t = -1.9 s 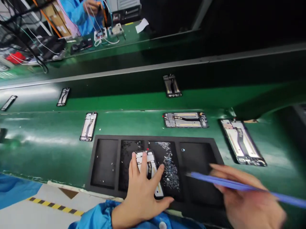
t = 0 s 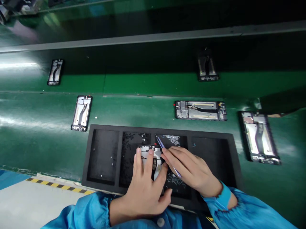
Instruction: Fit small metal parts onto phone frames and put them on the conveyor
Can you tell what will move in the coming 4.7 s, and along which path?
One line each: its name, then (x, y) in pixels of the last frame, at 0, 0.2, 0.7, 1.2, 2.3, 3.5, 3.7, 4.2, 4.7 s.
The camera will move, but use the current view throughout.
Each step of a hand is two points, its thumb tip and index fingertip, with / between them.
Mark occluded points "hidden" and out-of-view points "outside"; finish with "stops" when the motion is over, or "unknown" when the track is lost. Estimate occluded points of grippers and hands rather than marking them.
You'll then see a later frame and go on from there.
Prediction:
blue-purple tweezers: (168, 156) (168, 157) (161, 155) (181, 152) (174, 163) (201, 140) (168, 139) (168, 139) (167, 141)
left hand: (166, 190)/(165, 164) (171, 211)/(169, 175) (159, 207)/(169, 179) (162, 189)/(169, 178) (156, 182)/(169, 175) (155, 184)/(168, 175) (152, 186)/(168, 175) (153, 191)/(167, 176) (155, 203)/(168, 177)
right hand: (168, 159)/(162, 153) (168, 159)/(163, 153) (163, 158)/(156, 149) (169, 144)/(162, 144) (168, 158)/(161, 150) (179, 139)/(166, 142) (155, 140)/(148, 141) (155, 141)/(148, 142) (154, 142)/(149, 146)

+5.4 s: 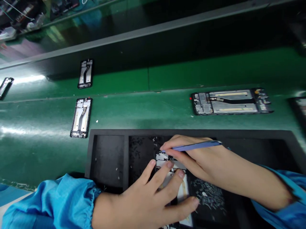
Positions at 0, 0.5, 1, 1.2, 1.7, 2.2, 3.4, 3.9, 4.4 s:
blue-purple tweezers: (190, 147) (197, 152) (214, 136) (233, 141) (225, 143) (223, 147) (171, 153) (170, 160) (171, 160)
left hand: outside/(196, 200) outside/(196, 200) outside/(196, 199) outside/(191, 193) (179, 167)/(175, 154) (181, 166)/(172, 153) (189, 204)/(194, 191) (189, 203)/(194, 190) (158, 216)/(165, 191)
right hand: (173, 152)/(163, 154) (175, 154)/(164, 158) (182, 143)/(171, 144) (196, 144)/(190, 145) (200, 142)/(207, 144) (200, 147)/(206, 150) (160, 153)/(150, 151) (157, 157)/(147, 156) (159, 157)/(147, 156)

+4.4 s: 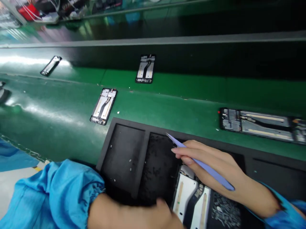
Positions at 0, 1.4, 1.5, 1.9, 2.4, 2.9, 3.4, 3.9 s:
blue-purple tweezers: (200, 162) (236, 140) (233, 140) (227, 139) (209, 145) (207, 147) (262, 144) (242, 148)
left hand: (168, 214)/(179, 192) (168, 217)/(177, 174) (166, 203)/(172, 159) (169, 224)/(177, 183) (177, 224)/(180, 200) outside/(200, 221) (192, 180)/(183, 176) (189, 175)/(194, 161)
right hand: (183, 156)/(172, 152) (220, 133)/(200, 140) (216, 134)/(198, 141) (211, 133)/(192, 136) (192, 143)/(186, 146) (192, 145)/(184, 148) (225, 139)/(220, 155) (227, 136)/(236, 163)

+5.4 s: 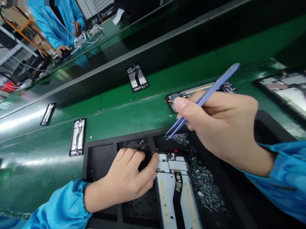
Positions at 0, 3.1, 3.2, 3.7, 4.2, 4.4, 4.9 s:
blue-purple tweezers: (203, 101) hidden (209, 155) (202, 158) (211, 145) (244, 127) (206, 134)
left hand: (152, 172)/(157, 156) (165, 176)/(159, 159) (164, 174)/(158, 158) (165, 174)/(157, 158) (165, 165)/(157, 160) (160, 154)/(157, 157) outside/(206, 224)

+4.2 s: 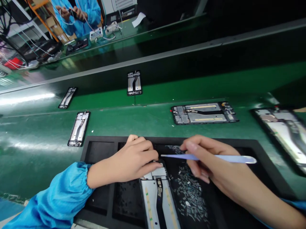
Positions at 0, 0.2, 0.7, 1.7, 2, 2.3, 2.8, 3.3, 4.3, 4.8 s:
blue-purple tweezers: (208, 158) (241, 147) (204, 147) (217, 153) (165, 151) (156, 152) (156, 149) (170, 146) (146, 155) (177, 149)
left hand: (162, 168)/(155, 163) (160, 158)/(155, 160) outside/(188, 226) outside outside outside outside outside outside (144, 177)/(150, 178)
right hand: (183, 144)/(180, 151) (203, 143)/(200, 143) (185, 145)/(187, 148) (191, 154)/(185, 152) (145, 157)/(153, 163) (139, 154)/(145, 165) (140, 154)/(152, 164) (150, 150)/(151, 147) (137, 158)/(132, 158) (158, 144)/(167, 154)

